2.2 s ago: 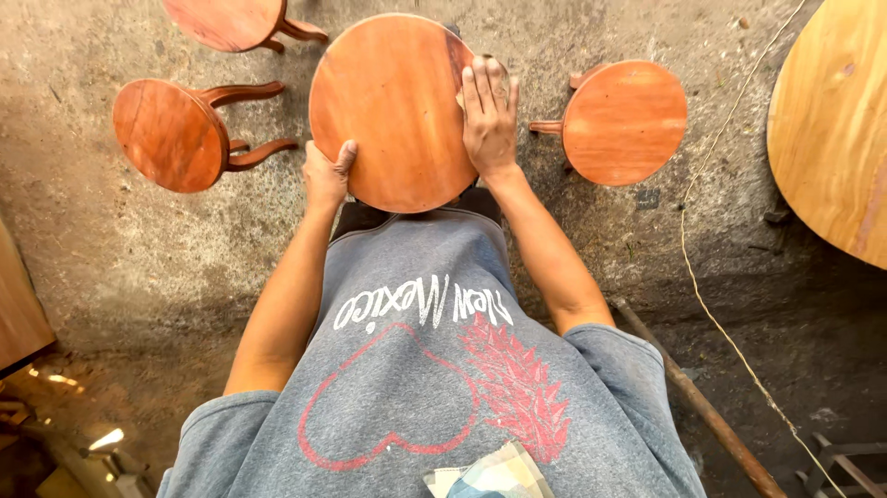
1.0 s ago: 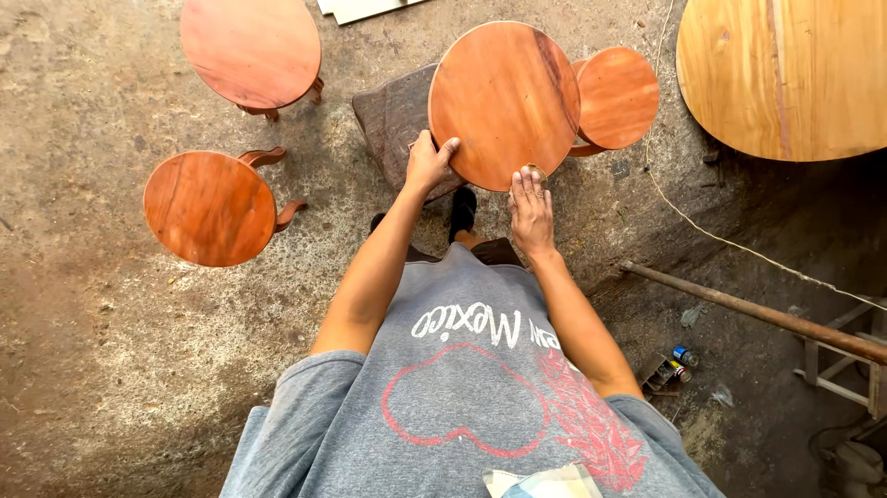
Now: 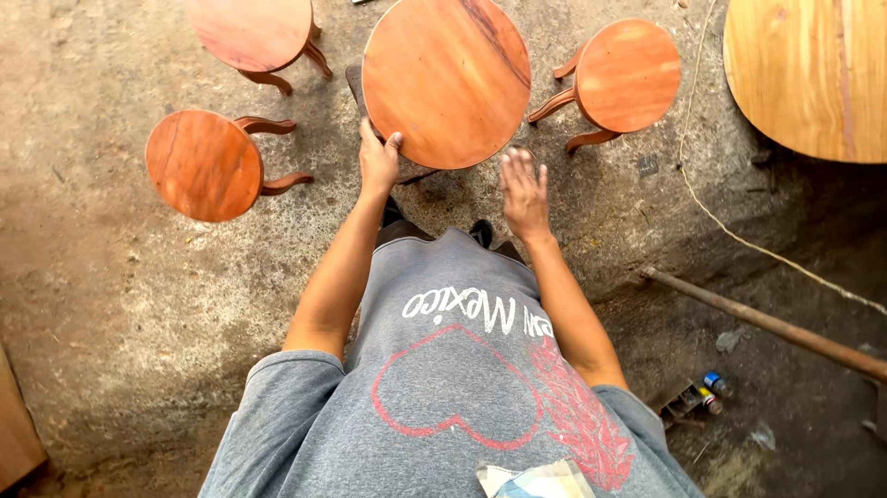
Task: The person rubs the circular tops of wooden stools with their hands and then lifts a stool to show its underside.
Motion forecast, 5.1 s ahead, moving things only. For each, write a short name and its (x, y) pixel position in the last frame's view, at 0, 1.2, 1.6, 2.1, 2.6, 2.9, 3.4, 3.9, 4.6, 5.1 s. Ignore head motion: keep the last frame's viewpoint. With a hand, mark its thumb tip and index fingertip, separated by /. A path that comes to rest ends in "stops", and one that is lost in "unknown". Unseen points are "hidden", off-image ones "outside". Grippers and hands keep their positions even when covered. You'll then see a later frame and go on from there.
small piece of sandpaper: (516, 160) (559, 200) (486, 98) (475, 107) (522, 97) (469, 71) (505, 23) (513, 14) stops
left hand: (397, 135)/(372, 118) (464, 161)/(450, 105) (451, 166)/(441, 82) (440, 126)/(434, 50) (410, 105)/(376, 54) (425, 92)/(400, 47) (413, 66)/(390, 35) (414, 58)/(379, 30) (411, 57)/(374, 34) (412, 60)/(375, 41)
right hand: (507, 178)/(507, 153) (553, 196)/(560, 183) (478, 123)/(486, 93) (455, 129)/(464, 102) (493, 109)/(511, 81) (460, 99)/(461, 69) (494, 49)/(492, 18) stops

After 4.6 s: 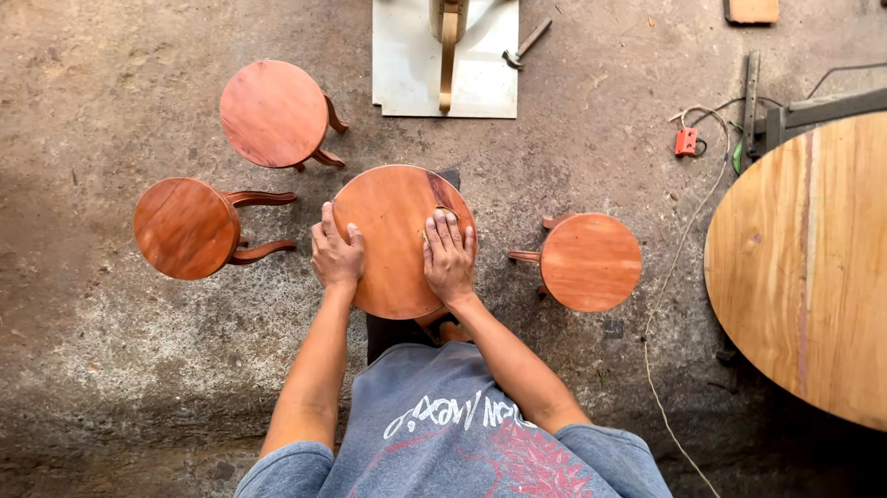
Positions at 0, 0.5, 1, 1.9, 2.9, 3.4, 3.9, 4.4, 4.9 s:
small piece of sandpaper: (442, 221) (442, 225) (444, 221) (448, 230) (432, 229) (429, 231) (429, 234) (419, 240) (418, 267)
left hand: (352, 228)/(324, 204) (353, 231)/(325, 208) (354, 230)/(325, 209) (353, 230)/(323, 216) (337, 225)/(320, 218) (330, 230)/(314, 222) (332, 232)/(315, 222) (331, 240)/(311, 223) (364, 247)/(359, 214)
right hand: (426, 244)/(430, 221) (427, 245)/(430, 222) (429, 244)/(432, 221) (432, 246)/(434, 223) (421, 252)/(424, 227) (415, 251)/(417, 228) (416, 254)/(418, 229) (409, 260)/(411, 235) (401, 279)/(412, 257)

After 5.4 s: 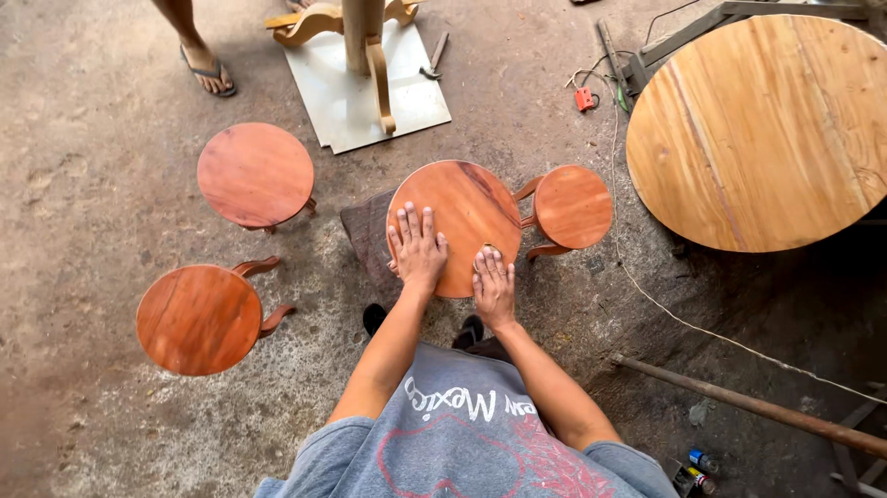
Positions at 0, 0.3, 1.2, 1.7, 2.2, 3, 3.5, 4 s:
small piece of sandpaper: (489, 257) (496, 268) hidden hidden hidden (498, 230) (499, 207) (487, 205)
left hand: (441, 235)/(426, 207) (440, 237)/(425, 210) (488, 276)/(482, 246) (490, 282)/(487, 230) (471, 275)/(474, 231) (465, 275)/(471, 228) (478, 279)/(477, 228) (446, 271)/(448, 234)
right hand: (478, 278)/(481, 255) (487, 287)/(487, 265) (622, 391)/(609, 399) (594, 348)/(587, 351) (564, 323)/(564, 320) (486, 248)/(488, 223) (489, 230)/(489, 205) (483, 231)/(477, 206)

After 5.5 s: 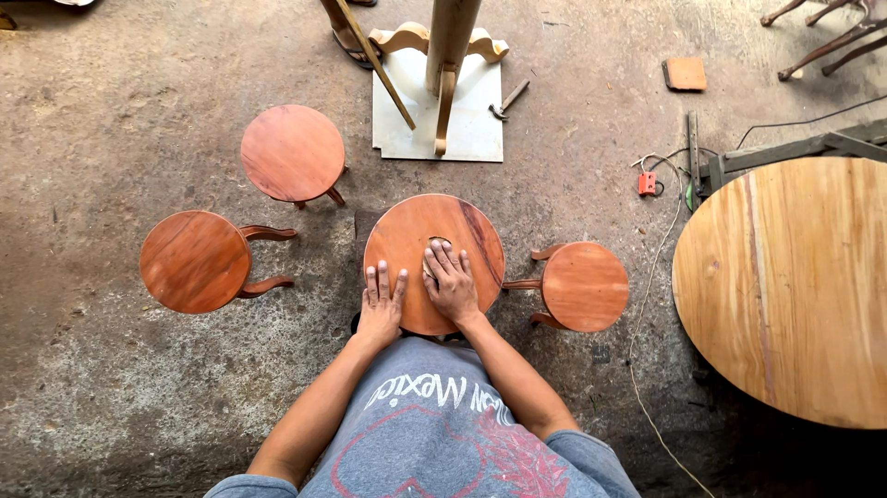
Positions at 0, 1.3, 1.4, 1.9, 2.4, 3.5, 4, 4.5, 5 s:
left hand: (397, 325)/(401, 272) (396, 324)/(401, 273) (397, 324)/(402, 274) (414, 347)/(398, 274) (401, 367)/(418, 295) (427, 362)/(430, 285) stops

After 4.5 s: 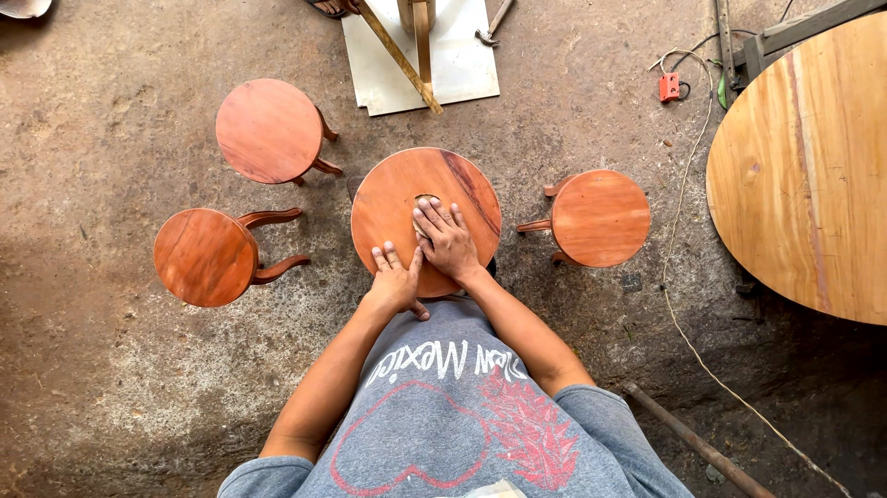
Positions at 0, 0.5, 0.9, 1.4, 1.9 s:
round wooden stool with dark streak: (425, 223) (425, 223) (425, 223) (425, 223) (390, 225)
small piece of sandpaper: (425, 210) (427, 211) (428, 211) (431, 235) (399, 214)
right hand: (419, 234)/(417, 211) (420, 235)/(417, 213) (421, 236)/(418, 215) (502, 308)/(531, 283) (634, 383)/(636, 382)

